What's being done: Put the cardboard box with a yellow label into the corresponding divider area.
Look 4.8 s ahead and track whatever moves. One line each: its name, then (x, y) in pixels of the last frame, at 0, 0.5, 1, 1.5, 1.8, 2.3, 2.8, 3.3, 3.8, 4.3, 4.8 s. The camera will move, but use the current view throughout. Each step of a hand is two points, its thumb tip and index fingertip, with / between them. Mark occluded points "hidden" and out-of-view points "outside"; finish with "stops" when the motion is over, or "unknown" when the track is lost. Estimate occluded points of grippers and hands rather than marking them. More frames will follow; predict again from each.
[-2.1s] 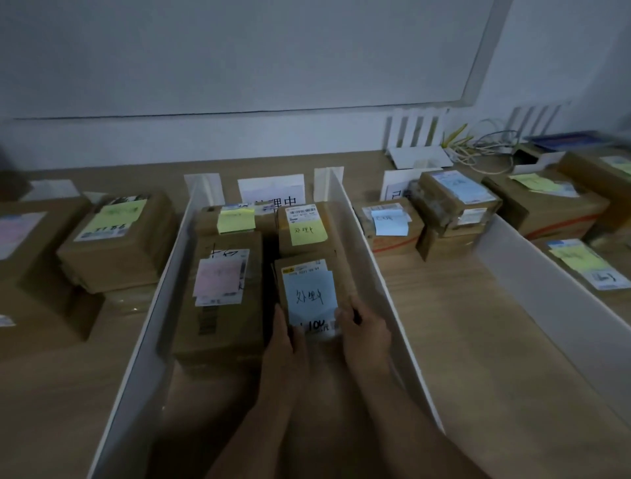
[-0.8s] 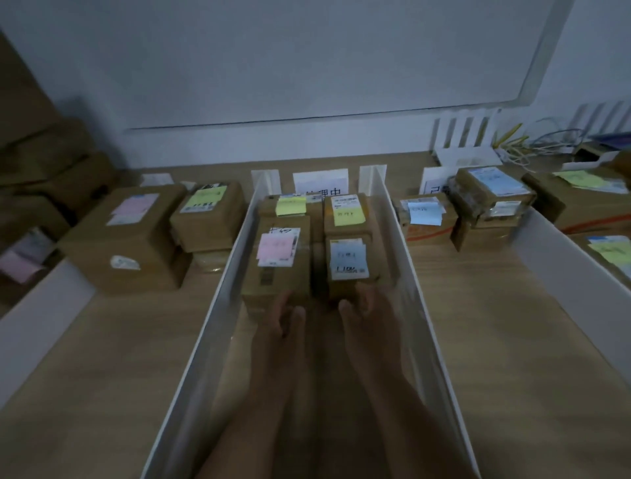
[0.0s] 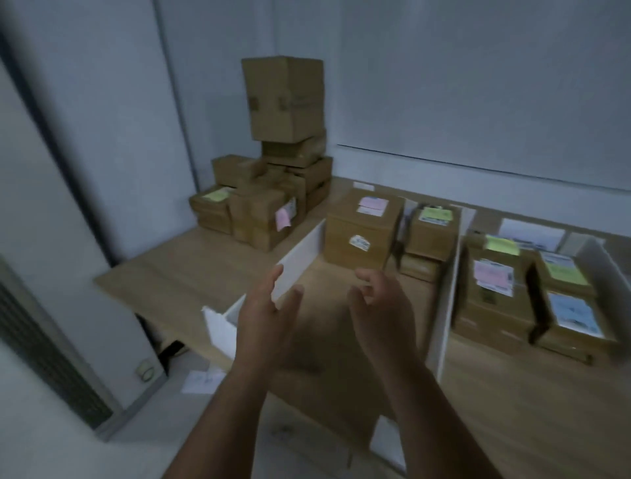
large cardboard box with pink note marked 2786: (266, 210) (266, 210) (266, 210) (266, 210) (266, 210) (269, 215) (231, 242) (202, 241) (194, 250) (199, 262) (197, 262)
left hand: (297, 282)/(282, 261) (122, 278)/(104, 261) (138, 227)/(120, 216) (209, 195)/(197, 185) (232, 191)/(222, 182) (228, 193)/(232, 193) (164, 212)/(183, 215) (130, 214)/(149, 226) (133, 212)/(148, 224) (144, 229)/(151, 232) (143, 228)/(153, 230)
right hand: (353, 281)/(355, 268) (161, 258)/(186, 250) (171, 215)/(188, 219) (236, 198)/(260, 191) (252, 198)/(273, 193) (248, 208)/(268, 206) (190, 224)/(217, 235) (121, 217)/(148, 227) (171, 239)/(190, 239) (189, 248)/(211, 245) (194, 252)/(216, 260)

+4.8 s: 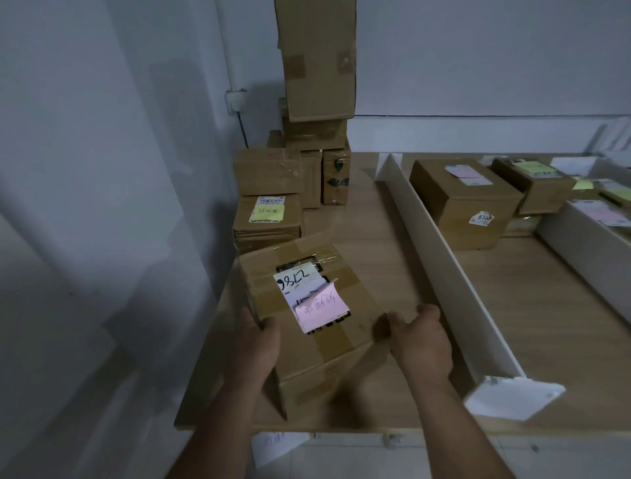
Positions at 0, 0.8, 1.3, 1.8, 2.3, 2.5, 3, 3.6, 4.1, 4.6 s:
large cardboard box with pink note marked 2786: (308, 316) (304, 301) (328, 305) (325, 317) (336, 330) (335, 328) (337, 326) (351, 268) (488, 212) outside
left hand: (277, 308)/(272, 302) (232, 289)/(212, 287) (290, 315)/(259, 307) (272, 282)/(256, 277) (304, 265)/(292, 291) (319, 274)/(302, 289) (324, 294)/(305, 296) (329, 277)/(299, 250) (542, 245)/(474, 211) outside
right hand: (394, 310)/(421, 307) (367, 304)/(376, 308) (337, 296)/(372, 300) (364, 311)/(373, 288) (369, 267)/(382, 293) (356, 259)/(365, 288) (349, 301)/(364, 303) (386, 279)/(419, 258) outside outside

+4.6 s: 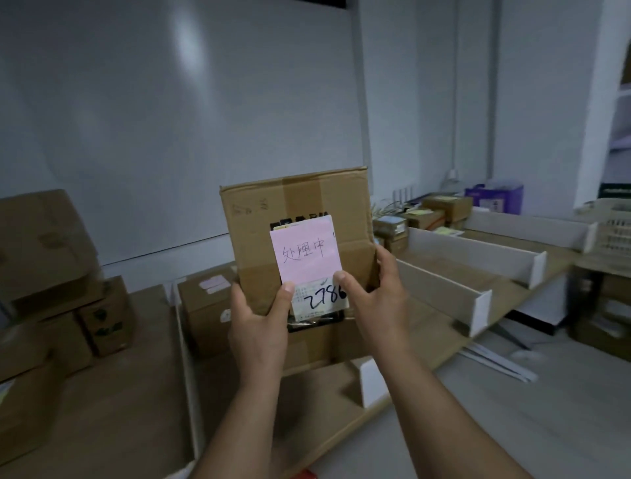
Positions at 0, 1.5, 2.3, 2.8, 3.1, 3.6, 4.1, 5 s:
large cardboard box with pink note marked 2786: (301, 265) (366, 241) (313, 268) (311, 271) (309, 268) (313, 261) (304, 258) (304, 258)
left hand: (292, 281)/(252, 270) (375, 221)/(360, 226) (315, 231)/(298, 235) (310, 233)/(292, 240) (309, 234)/(291, 240) (309, 224)/(291, 228) (327, 247)/(304, 247) (148, 402)/(94, 426)
right hand: (335, 273)/(366, 243) (392, 216)/(396, 211) (329, 229)/(335, 231) (324, 231)/(329, 232) (323, 230)/(328, 230) (331, 221)/(335, 221) (337, 238)/(334, 240) (191, 356)/(182, 342)

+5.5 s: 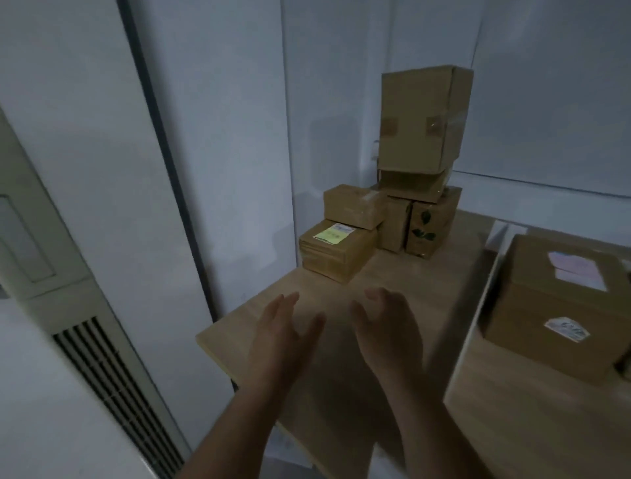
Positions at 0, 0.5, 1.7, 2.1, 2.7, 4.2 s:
small red-printed cardboard box with blue note: (354, 206) (354, 206) (370, 200) (370, 272) (345, 317) (343, 334)
left hand: (323, 309)/(299, 289) (318, 234)/(304, 224) (342, 188)/(340, 202) (338, 252)/(340, 247) (328, 280)/(328, 286) (321, 294)/(322, 288)
right hand: (354, 294)/(365, 286) (343, 222)/(353, 224) (377, 195)/(384, 199) (385, 268)/(388, 280) (367, 300)/(383, 318) (384, 334)/(390, 355)

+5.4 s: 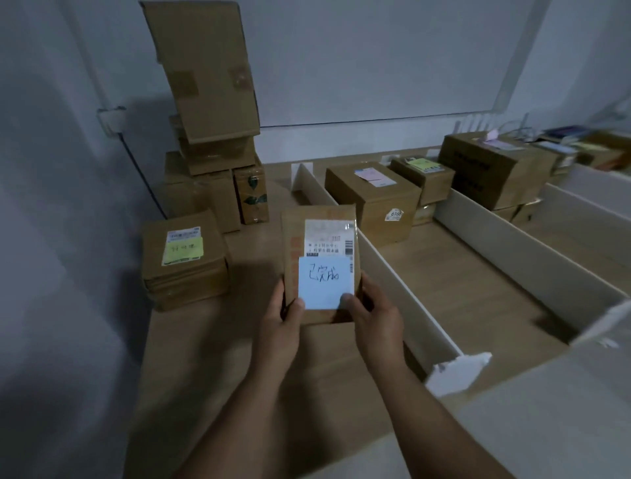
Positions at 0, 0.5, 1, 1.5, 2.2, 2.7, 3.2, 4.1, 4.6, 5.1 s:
small red-printed cardboard box with blue note: (321, 265) (453, 216) outside outside outside outside (578, 195) (531, 193) stops
left hand: (302, 296)/(288, 273) (448, 254)/(428, 223) outside outside outside outside (615, 194)/(591, 192) (555, 187)/(537, 185) (609, 182)/(588, 180) outside
right hand: (348, 295)/(350, 273) (506, 263)/(515, 236) outside outside outside outside (630, 193)/(617, 190) (568, 188)/(560, 184) (617, 181)/(606, 184) outside

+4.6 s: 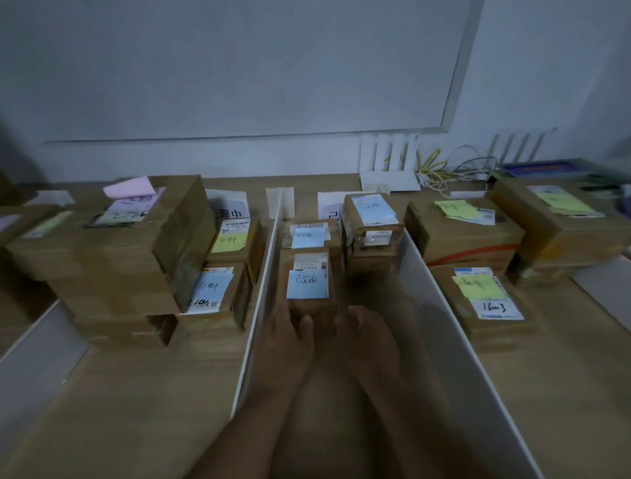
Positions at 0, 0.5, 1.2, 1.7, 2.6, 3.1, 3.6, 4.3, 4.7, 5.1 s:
left hand: (309, 312)/(293, 296) outside unknown
right hand: (334, 314)/(340, 310) outside/(249, 447) unknown

